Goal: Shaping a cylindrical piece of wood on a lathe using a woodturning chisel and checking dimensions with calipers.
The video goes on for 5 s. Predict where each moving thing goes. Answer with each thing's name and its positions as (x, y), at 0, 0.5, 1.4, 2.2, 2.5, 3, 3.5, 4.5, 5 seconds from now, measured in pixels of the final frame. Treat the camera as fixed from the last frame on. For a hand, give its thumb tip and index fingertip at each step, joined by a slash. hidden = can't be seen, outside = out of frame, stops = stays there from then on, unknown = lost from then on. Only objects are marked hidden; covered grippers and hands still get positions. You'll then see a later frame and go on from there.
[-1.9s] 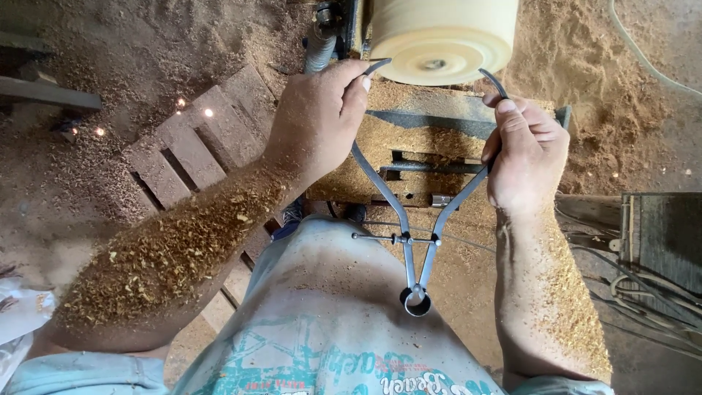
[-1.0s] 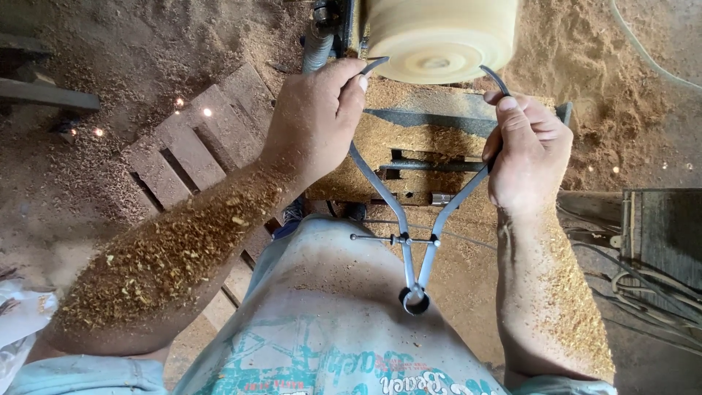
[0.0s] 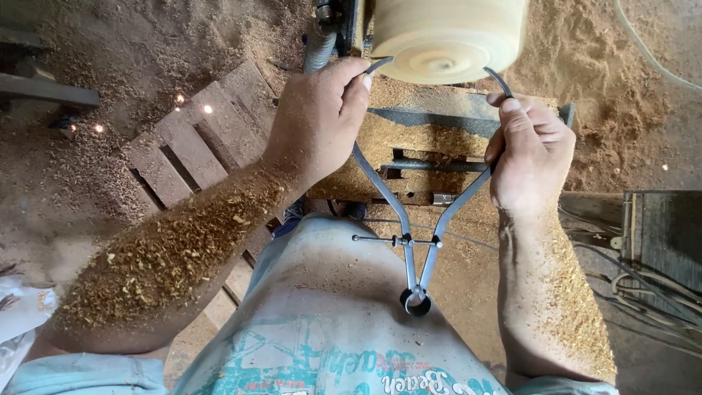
metal spring calipers: (422, 226) (422, 226) (424, 227) (423, 226) (424, 226) (424, 225) (424, 226) (295, 253) (54, 217)
left hand: (361, 78)/(368, 93) (362, 78)/(375, 80) (359, 77)/(374, 75) (360, 78)/(376, 73) (359, 76)/(374, 78) (359, 75)/(375, 70) (360, 77)/(376, 72) (159, 175)/(177, 152) outside
right hand: (510, 98)/(485, 103) (513, 97)/(486, 101) (515, 95)/(487, 100) (513, 95)/(486, 102) (515, 94)/(487, 102) (512, 95)/(487, 100) (511, 96)/(487, 102) (296, 307)/(295, 266) (59, 249)/(66, 242)

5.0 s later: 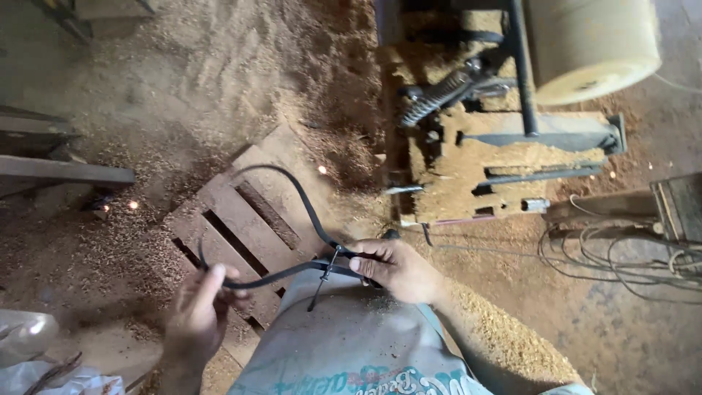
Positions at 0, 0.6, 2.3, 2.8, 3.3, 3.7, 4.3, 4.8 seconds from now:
metal spring calipers: (307, 247) (261, 105) outside outside outside stops
left hand: (219, 273)/(239, 280) (200, 129)/(221, 141) outside outside outside (298, 27)/(293, 36) (432, 78)/(435, 80) (387, 118)/(378, 123)
right hand: (351, 264)/(338, 263) (373, 151)/(367, 144) unknown

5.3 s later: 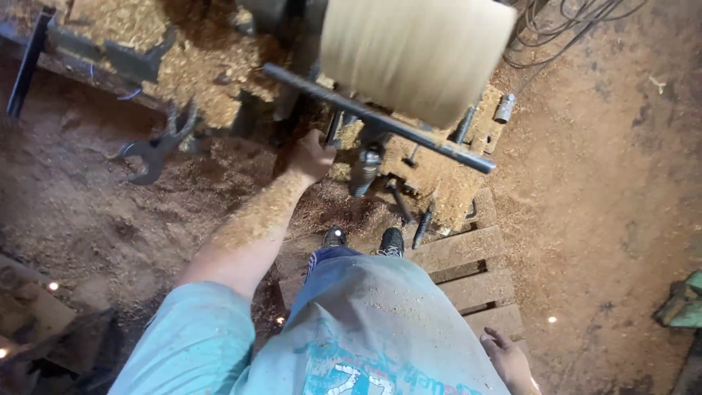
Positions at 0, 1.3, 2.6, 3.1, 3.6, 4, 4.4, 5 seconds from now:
dark-handled woodturning chisel: (332, 127) (390, 292) (416, 244) (414, 237) (417, 232) (415, 231) stops
left hand: (333, 147)/(329, 149) (410, 327)/(390, 288) (449, 283)/(420, 235) (444, 276)/(425, 231) (450, 271)/(431, 231) (453, 269)/(432, 231) (451, 269)/(431, 229) (448, 268)/(428, 230)
right hand: (485, 336)/(484, 333) (403, 282)/(413, 272) (426, 204)/(416, 207) (429, 205)/(412, 202) (427, 202)/(427, 200) (429, 201)/(419, 198) (427, 203)/(423, 198) (426, 203)/(413, 199)

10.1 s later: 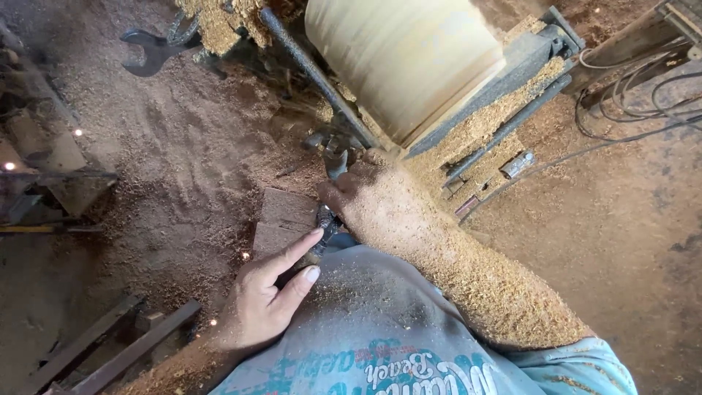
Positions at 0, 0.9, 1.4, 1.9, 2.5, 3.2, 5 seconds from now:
right hand: (336, 200)/(336, 195) (342, 202)/(335, 193) (347, 199)/(344, 198) (333, 214)/(336, 203) (334, 211)/(327, 195) (342, 201)/(339, 196) (324, 195)/(321, 189)

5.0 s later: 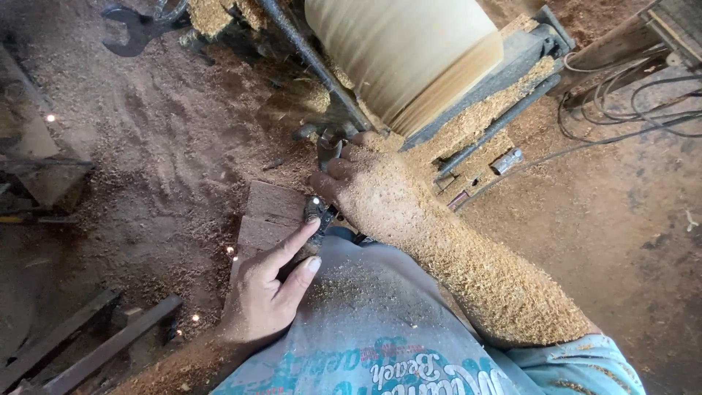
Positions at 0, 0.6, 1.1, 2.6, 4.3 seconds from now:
right hand: (320, 184)/(317, 178) (329, 180)/(318, 176) (332, 182)/(319, 176) (340, 186)/(329, 173) (305, 187)/(311, 178)

